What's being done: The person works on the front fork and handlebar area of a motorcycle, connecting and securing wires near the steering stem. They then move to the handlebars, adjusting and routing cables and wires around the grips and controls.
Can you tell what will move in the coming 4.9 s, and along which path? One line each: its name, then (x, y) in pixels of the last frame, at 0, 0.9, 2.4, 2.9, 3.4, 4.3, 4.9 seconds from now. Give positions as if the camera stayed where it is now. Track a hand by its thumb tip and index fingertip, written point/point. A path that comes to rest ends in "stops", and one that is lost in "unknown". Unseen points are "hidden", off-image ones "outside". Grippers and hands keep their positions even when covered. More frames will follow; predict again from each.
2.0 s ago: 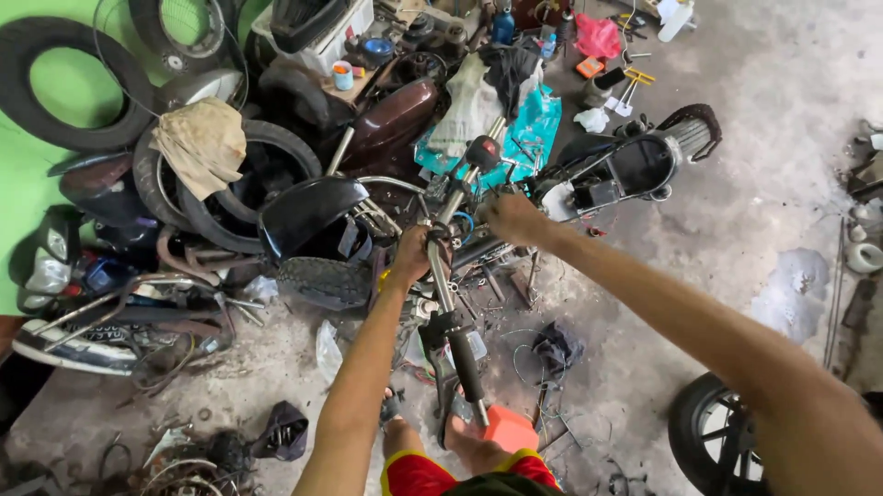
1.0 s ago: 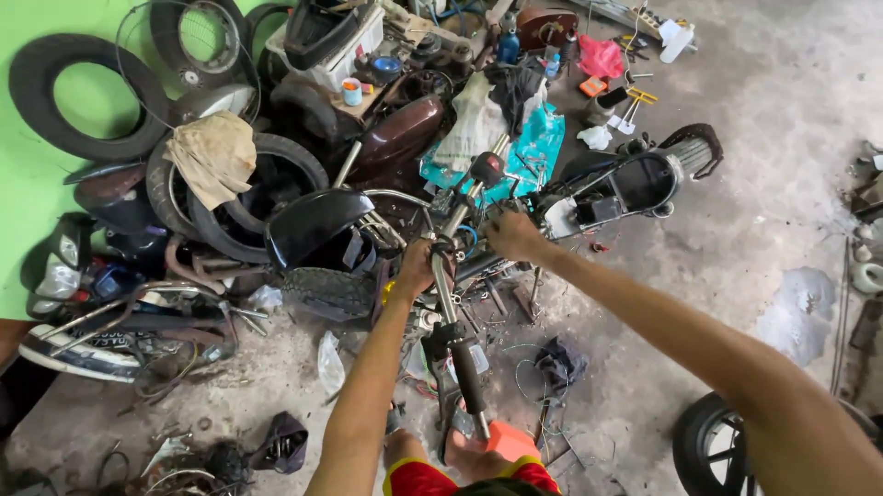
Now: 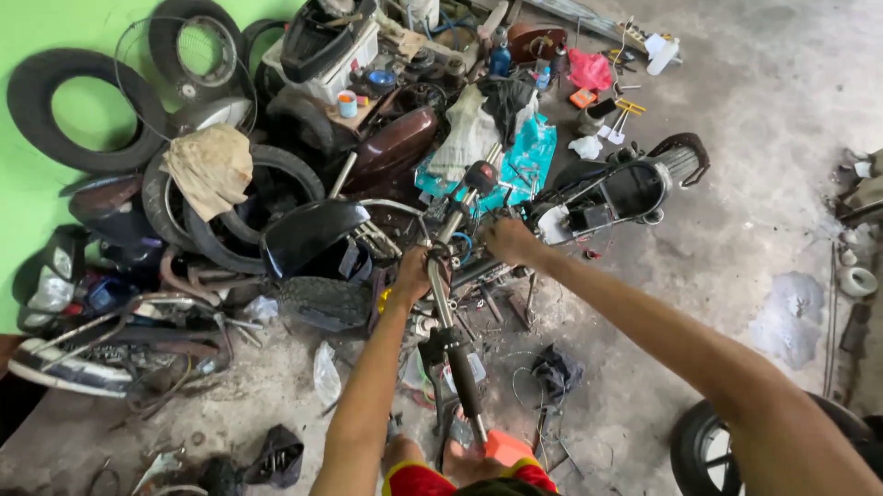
right hand: (480, 240)/(493, 255) (499, 247)/(497, 240) (489, 240)/(504, 259) (482, 253)/(498, 263) stops

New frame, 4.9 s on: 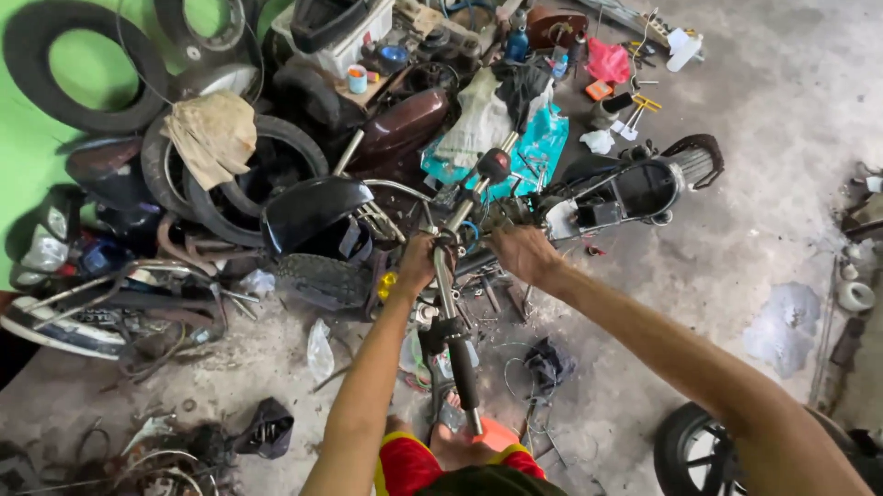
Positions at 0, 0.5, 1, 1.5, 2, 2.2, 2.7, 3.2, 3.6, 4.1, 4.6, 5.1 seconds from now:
left hand: (457, 258)/(450, 249) (463, 252)/(451, 262) (470, 244)/(469, 232) (484, 256)/(478, 249) (489, 260)/(484, 252) (489, 257)/(483, 252) (489, 254)/(490, 246) (494, 253)/(487, 253) (489, 252)/(487, 249) (487, 250)/(489, 247) (401, 220)/(406, 234) (416, 229)/(413, 246)
right hand: (492, 248)/(501, 246) (505, 225)/(504, 226) (502, 254)/(506, 256) (499, 253)/(501, 254) (495, 257)/(510, 265) (487, 253)/(509, 268) (496, 255)/(507, 259) (494, 257)/(509, 268) (490, 250)/(508, 263) (486, 252)/(508, 265) (478, 252)/(498, 263) (474, 258)/(485, 256)

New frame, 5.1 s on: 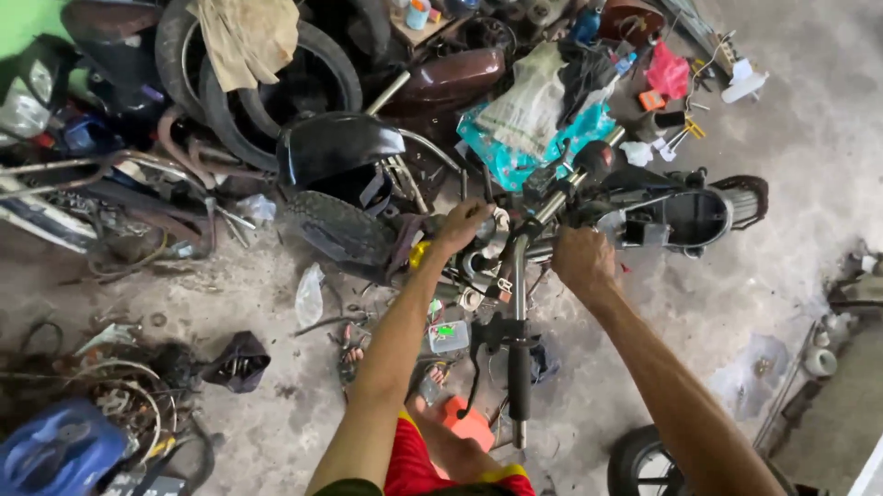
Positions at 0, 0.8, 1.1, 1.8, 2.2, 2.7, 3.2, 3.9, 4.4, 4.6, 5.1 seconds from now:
left hand: (491, 202)/(480, 219) (460, 202)/(477, 207) (455, 206)/(475, 208) (489, 212)/(483, 214) (479, 198)/(470, 230) (466, 228)/(473, 213) (470, 202)/(481, 215) (462, 201)/(473, 209) (464, 199)/(476, 211) (467, 194)/(481, 216) (468, 188)/(480, 208)
right hand: (555, 252)/(563, 252) (563, 246)/(567, 261) (559, 248)/(568, 260) (592, 226)/(610, 232) (539, 234)/(533, 241) (529, 229)/(545, 219) (535, 226)/(549, 217) (538, 217)/(550, 210) (539, 221)/(561, 210) (540, 221)/(554, 212) (551, 216)/(553, 212)

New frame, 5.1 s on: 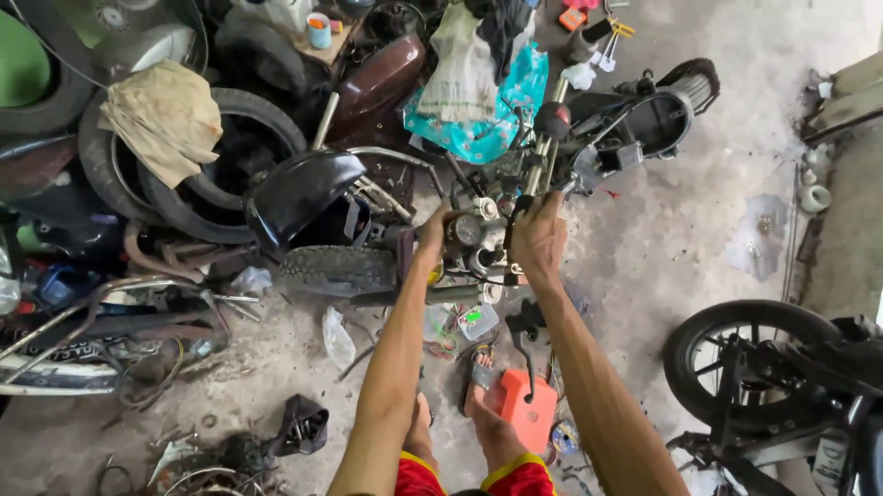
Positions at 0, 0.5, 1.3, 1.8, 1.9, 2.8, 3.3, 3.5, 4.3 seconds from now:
chrome motorcycle handlebar: (530, 231) (524, 233) (530, 228) (530, 227) (530, 227) (554, 233) (554, 233) (554, 233) (521, 234)
metal socket wrench: hidden hidden hidden hidden hidden (615, 267) (647, 277) (622, 280) (561, 224)
left hand: (450, 201)/(468, 213) (457, 209)/(460, 228) (477, 205)/(478, 214) (463, 199)/(464, 209) (447, 204)/(442, 212) (586, 297)/(581, 291) (624, 288)/(615, 280) (601, 278)/(599, 272) (553, 170)/(568, 144)
right hand: (541, 202)/(541, 197) (536, 203)/(535, 197) (539, 203)/(535, 197) (538, 198)/(537, 195) (538, 195)/(543, 188) (628, 242)/(608, 232) (640, 277)/(625, 271) (641, 283)/(659, 277) (563, 231)/(555, 224)

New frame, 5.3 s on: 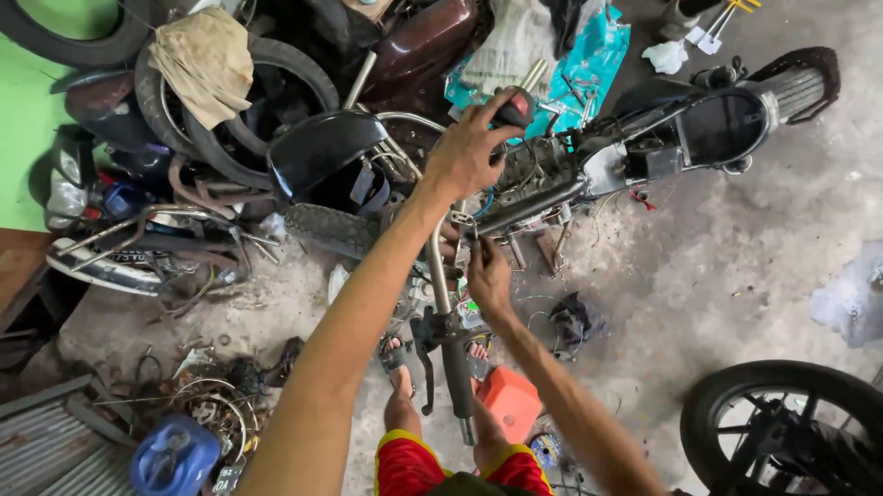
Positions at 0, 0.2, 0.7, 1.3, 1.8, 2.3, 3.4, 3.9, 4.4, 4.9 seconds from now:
metal socket wrench: (476, 234) (489, 230) (485, 214) (477, 214) (486, 221) (473, 215) (475, 227) (475, 215) (474, 217) (473, 224)
right hand: (476, 244)/(469, 235) (487, 246)/(476, 243) (497, 222)/(479, 217) (494, 226)/(476, 218) (491, 223)/(482, 223) (491, 225)/(478, 216) (477, 231)/(468, 237) (483, 219)/(479, 208) (489, 220)/(471, 216) (486, 222)/(472, 221)

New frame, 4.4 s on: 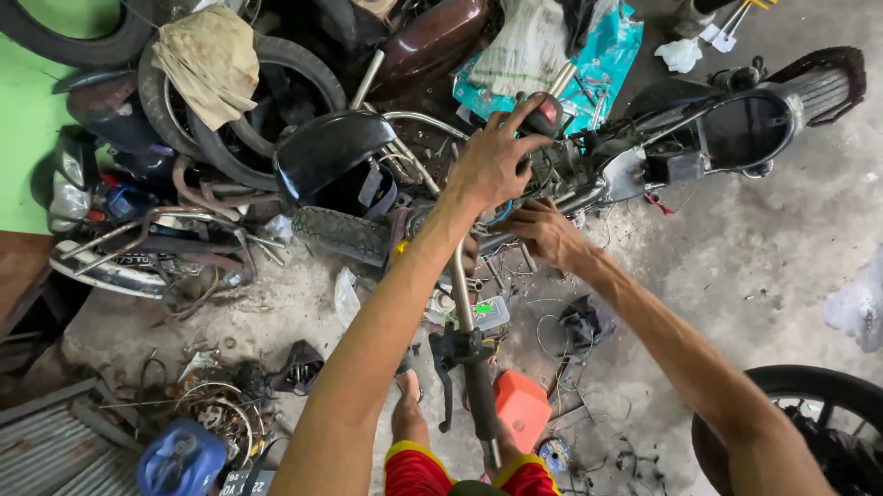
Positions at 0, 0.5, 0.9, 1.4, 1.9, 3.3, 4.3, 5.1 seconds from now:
right hand: (511, 232)/(492, 228) (509, 234)/(493, 233) (501, 240)/(494, 239) (524, 231)/(497, 225) (516, 224)/(487, 228) (514, 232)/(510, 224) (494, 233)/(488, 236) (515, 232)/(493, 231)

